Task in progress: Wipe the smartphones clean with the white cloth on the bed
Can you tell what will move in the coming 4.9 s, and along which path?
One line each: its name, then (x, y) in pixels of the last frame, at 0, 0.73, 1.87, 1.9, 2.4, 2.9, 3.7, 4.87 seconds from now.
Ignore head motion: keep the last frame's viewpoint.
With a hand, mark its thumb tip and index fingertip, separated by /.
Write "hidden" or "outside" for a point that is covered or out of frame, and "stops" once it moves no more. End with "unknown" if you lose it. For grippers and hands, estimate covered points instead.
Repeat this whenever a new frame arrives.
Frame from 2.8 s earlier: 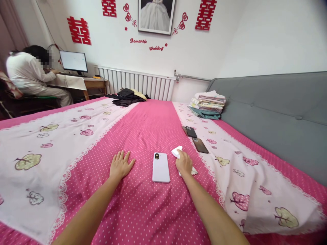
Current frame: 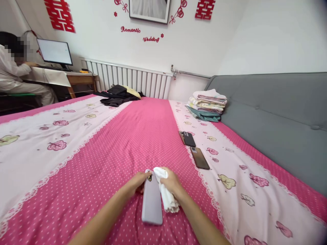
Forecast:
pale lavender smartphone: (152, 199) (156, 164) (149, 151) (147, 160) (147, 152) (146, 153) (152, 161) (153, 159)
white cloth: (166, 191) (161, 152) (149, 151) (154, 148) (144, 155) (142, 159) (158, 144) (161, 143)
left hand: (151, 173)/(150, 180) (156, 144)/(158, 147) (140, 142)/(149, 139) (140, 142)/(149, 139) (138, 141)/(149, 141) (135, 140)/(144, 138) (148, 142)/(160, 147) (147, 141)/(159, 143)
right hand: (163, 183)/(159, 169) (162, 154)/(159, 142) (156, 160)/(147, 145) (158, 157)/(150, 142) (152, 165)/(142, 151) (148, 169)/(137, 160) (164, 152)/(156, 140) (167, 152)/(160, 137)

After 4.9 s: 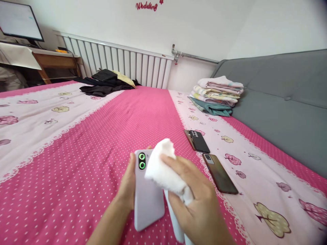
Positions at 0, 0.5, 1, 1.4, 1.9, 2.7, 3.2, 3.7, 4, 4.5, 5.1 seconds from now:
pale lavender smartphone: (148, 189) (152, 206) (143, 173) (126, 170) (115, 170) (118, 170) (132, 174) (143, 175) (183, 148) (190, 156) (190, 157)
white cloth: (166, 174) (153, 169) (129, 205) (127, 223) (138, 226) (161, 208) stops
left hand: (138, 154)/(159, 157) (158, 166)/(169, 169) (127, 153)/(143, 148) (100, 151)/(124, 143) (82, 151)/(115, 141) (82, 157)/(118, 142) (103, 156)/(135, 146) (124, 152)/(145, 151) (131, 149)/(138, 145) (147, 162)/(132, 134) (141, 165)/(129, 137)
right hand: (178, 192)/(162, 159) (168, 182)/(150, 158) (139, 214)/(120, 196) (136, 237)/(115, 228) (152, 236)/(127, 232) (130, 217)/(150, 161) (130, 215)/(151, 159) (137, 204)/(152, 157) (176, 164)/(187, 146) (186, 163)/(199, 145) (185, 165)/(237, 149)

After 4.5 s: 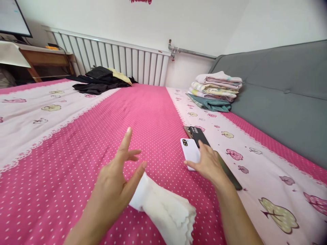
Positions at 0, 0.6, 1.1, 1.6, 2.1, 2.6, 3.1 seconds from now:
pale lavender smartphone: (191, 153) (193, 152) (193, 152) (190, 154) (159, 144) (83, 145) (70, 149)
left hand: (143, 161)/(126, 130) (136, 165)/(117, 129) (139, 165)/(117, 127) (149, 168)/(146, 159) (161, 183)/(158, 174) unknown
right hand: (186, 160)/(199, 141) (187, 162)/(253, 139) (193, 158)/(261, 129) (186, 158)/(200, 149) (154, 147)/(168, 134) (72, 149)/(101, 136) (106, 136)/(119, 122)

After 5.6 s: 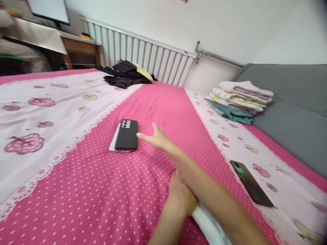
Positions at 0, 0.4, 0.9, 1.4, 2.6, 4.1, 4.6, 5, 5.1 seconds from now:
white cloth: (209, 225) (209, 225) (216, 207) (191, 184) (205, 153) (210, 149) (208, 153) (178, 166) (177, 172)
brown iridescent smartphone: (251, 183) (247, 173) (222, 150) hidden (187, 167) (204, 198) (194, 177) (161, 143) (163, 145)
left hand: (201, 184)/(197, 176) (195, 176)/(189, 164) (188, 187)/(191, 181) (177, 154)/(162, 146) (172, 151)/(194, 157) (199, 168)/(200, 162) (185, 157)/(197, 156) (153, 150)/(167, 144) unknown
right hand: (137, 137)/(152, 125) (238, 177)/(257, 176) (214, 157)/(218, 149) unknown

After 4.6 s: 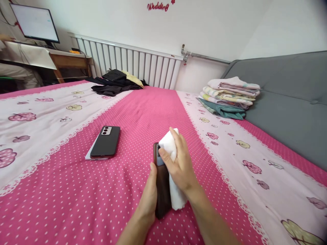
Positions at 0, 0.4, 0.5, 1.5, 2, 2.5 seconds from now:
white cloth: (171, 157) (132, 174) (127, 181) (169, 154) (137, 190) (170, 149)
brown iridescent smartphone: (162, 182) (132, 149) (134, 152) (159, 182) (133, 156) (168, 207)
left hand: (156, 162)/(171, 159) (123, 157)/(141, 150) unknown
right hand: (162, 148)/(170, 128) (125, 187)/(128, 154) (116, 200)/(119, 161) (165, 150)/(172, 128) (114, 213)/(108, 185) (167, 156)/(165, 144)

